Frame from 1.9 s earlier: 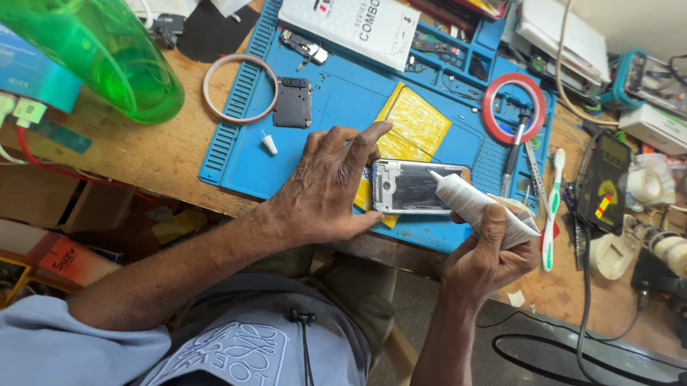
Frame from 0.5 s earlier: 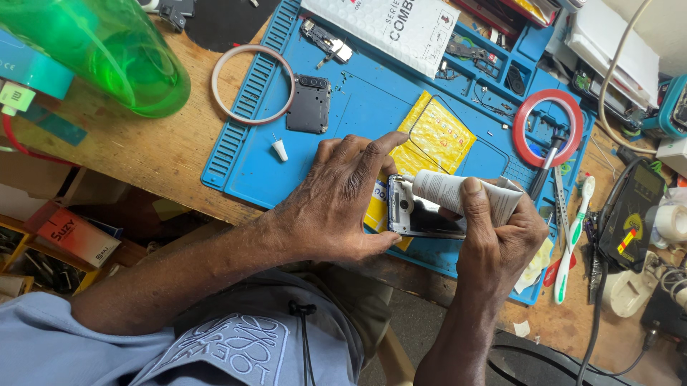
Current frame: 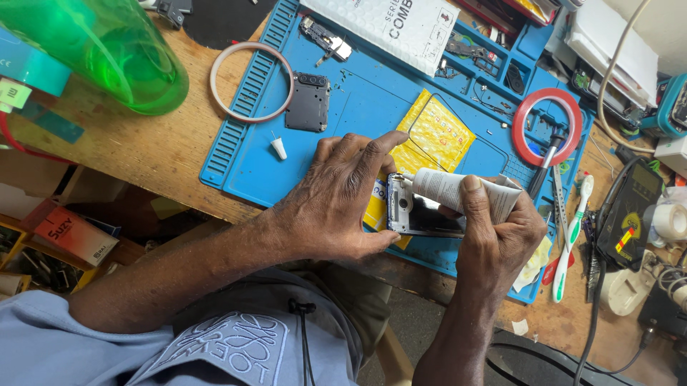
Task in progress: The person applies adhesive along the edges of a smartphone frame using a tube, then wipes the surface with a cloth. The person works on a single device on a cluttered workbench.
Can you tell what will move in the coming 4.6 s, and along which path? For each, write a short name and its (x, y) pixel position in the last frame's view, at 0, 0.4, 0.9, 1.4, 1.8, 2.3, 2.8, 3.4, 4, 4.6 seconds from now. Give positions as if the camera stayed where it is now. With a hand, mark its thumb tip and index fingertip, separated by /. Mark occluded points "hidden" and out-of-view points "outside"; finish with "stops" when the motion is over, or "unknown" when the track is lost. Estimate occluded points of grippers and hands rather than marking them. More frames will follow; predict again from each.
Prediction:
adhesive tube: (462, 193) (464, 194) (466, 192) (471, 193) (477, 195) (485, 196) (495, 200) (568, 264) (574, 312) (577, 282)
smartphone body: (435, 209) (435, 209) (436, 207) (437, 207) (440, 206) (441, 206) (443, 207) (447, 206) (461, 215) (451, 203)
left hand: (387, 236)/(402, 134) (386, 236)/(401, 134) (388, 234)/(402, 134) (388, 234)/(401, 134) (390, 233)/(406, 135) (389, 236)/(404, 135) (387, 234)/(405, 137) (379, 226)/(408, 137) (380, 166)/(396, 141) (371, 230)/(406, 133)
right hand: (472, 179)/(471, 182) (474, 179)/(474, 182) (476, 179)/(475, 185) (480, 180)/(479, 186) (486, 181)/(484, 185) (496, 184)/(493, 190) (508, 191)/(508, 194) (605, 274)/(587, 258) (609, 332)/(584, 306) (612, 297)/(587, 286)

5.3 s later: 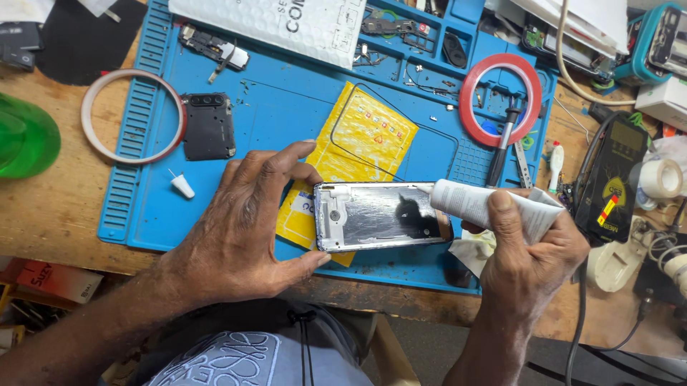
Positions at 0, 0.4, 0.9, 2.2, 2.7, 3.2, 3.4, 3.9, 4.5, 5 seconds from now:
adhesive tube: (491, 209) (467, 203) (464, 202) (479, 201) (485, 199) (491, 199) (493, 199) (499, 199) stops
right hand: (500, 196)/(503, 201) (474, 189)/(480, 191) (471, 189)/(478, 190) (486, 188)/(489, 189) (493, 187)/(497, 186) (498, 187)/(501, 187) (500, 186)/(503, 188) (507, 185)/(509, 192) stops

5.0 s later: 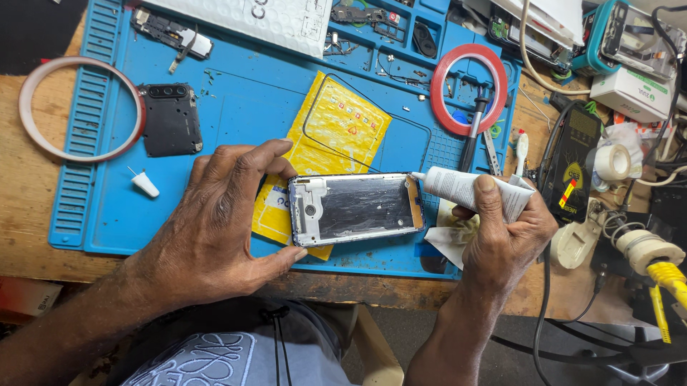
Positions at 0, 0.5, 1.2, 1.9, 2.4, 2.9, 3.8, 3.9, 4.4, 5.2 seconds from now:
adhesive tube: (476, 191) (477, 192) (483, 287) (328, 358) outside (185, 109) (117, 138) stops
smartphone body: (355, 208) (353, 206) (373, 201) stops
stained white cloth: (448, 237) (448, 237) (448, 237) (530, 249) (316, 335) (535, 217) (522, 223) stops
thin black phone bezel: (366, 129) (366, 129) (366, 129) (366, 129) (366, 129) (366, 129) (420, 125) (426, 139) (446, 194) (364, 242)
left hand: (297, 256)/(285, 145) (296, 255)/(282, 142) (342, 361)/(369, 255) (351, 378)/(356, 339) outside (186, 155)/(181, 71) (365, 57)/(347, 59) (388, 83)/(367, 71) (363, 173)/(342, 182) (248, 245)/(239, 227)
right hand: (484, 178)/(485, 183) (487, 179)/(489, 186) (498, 318)/(479, 277) (550, 280)/(555, 275) (329, 375)/(335, 380) (559, 251)/(566, 229) (487, 146)/(486, 141) (484, 156)/(479, 145) (505, 233)/(512, 214) (438, 245)/(445, 235)

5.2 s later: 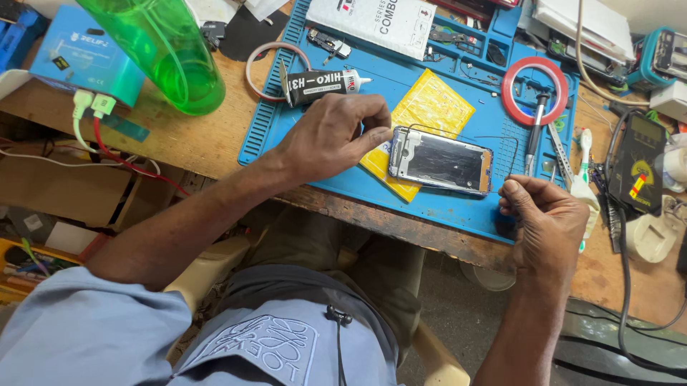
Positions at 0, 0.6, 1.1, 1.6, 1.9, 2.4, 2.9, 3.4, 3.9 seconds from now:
smartphone body: (441, 162) (440, 163) (441, 162) (442, 162) (444, 153) (430, 161) (427, 162) (429, 160) (437, 167)
thin black phone bezel: (455, 160) (450, 160) (449, 161) (444, 158) (444, 150) (425, 156) (422, 155) (424, 154) (435, 163)
left hand: (390, 134)/(381, 130) (374, 185)/(393, 125) (367, 199)/(396, 164) (370, 197)/(395, 164) (369, 179)/(397, 139) (362, 173)/(373, 113) (358, 169)/(366, 104) (361, 177)/(376, 120) (385, 186)/(397, 115)
right hand: (508, 184)/(513, 179) (501, 184)/(506, 178) (500, 186)/(506, 178) (505, 182)/(511, 177) (436, 196)/(439, 176) (403, 183)/(417, 119) (398, 187)/(404, 116) (400, 186)/(413, 112) (454, 191)/(476, 154)

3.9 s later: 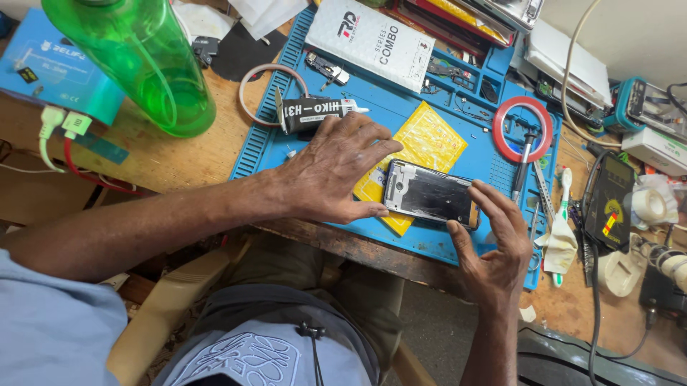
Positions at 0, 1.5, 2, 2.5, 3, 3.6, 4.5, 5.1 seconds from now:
smartphone body: (432, 195) (428, 190) (428, 191) (427, 192) (422, 190) (433, 187) (438, 181) (425, 191)
thin black phone bezel: (432, 195) (428, 190) (428, 191) (427, 192) (422, 190) (433, 187) (438, 181) (425, 191)
left hand: (381, 216)/(396, 146) (368, 178)/(372, 162) (378, 170)/(373, 162) (378, 160)/(369, 153) (354, 157)/(363, 139) (364, 197)/(387, 186) (359, 197)/(390, 185) (372, 194)/(400, 130)
right hand: (448, 222)/(471, 189) (371, 208)/(387, 170) (370, 210)/(386, 171) (370, 210)/(385, 172) (461, 201)/(470, 175) (434, 234)/(438, 216) (408, 225)/(415, 201) (438, 232)/(474, 167)

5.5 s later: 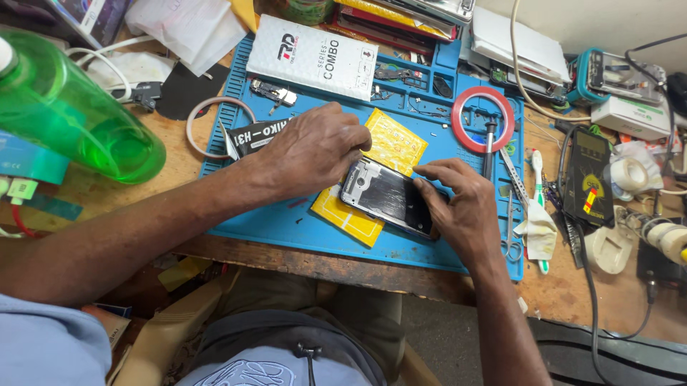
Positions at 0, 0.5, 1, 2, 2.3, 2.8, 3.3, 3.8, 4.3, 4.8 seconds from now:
left hand: (358, 155)/(358, 147) (366, 156)/(362, 148) (370, 158)/(363, 153) (387, 202)/(393, 180) (387, 202)/(393, 178) (389, 216)/(401, 179) (390, 222)/(398, 181) (392, 227)/(400, 181) (393, 225)/(401, 178) (389, 236)/(423, 171)
right hand: (418, 184)/(419, 171) (407, 178)/(409, 174) (406, 179)/(410, 176) (425, 191)/(424, 182) (426, 191)/(425, 182) (452, 200)/(444, 188) (457, 201)/(447, 191) (444, 196)/(449, 194) (445, 196)/(448, 191) (455, 212)/(447, 192)

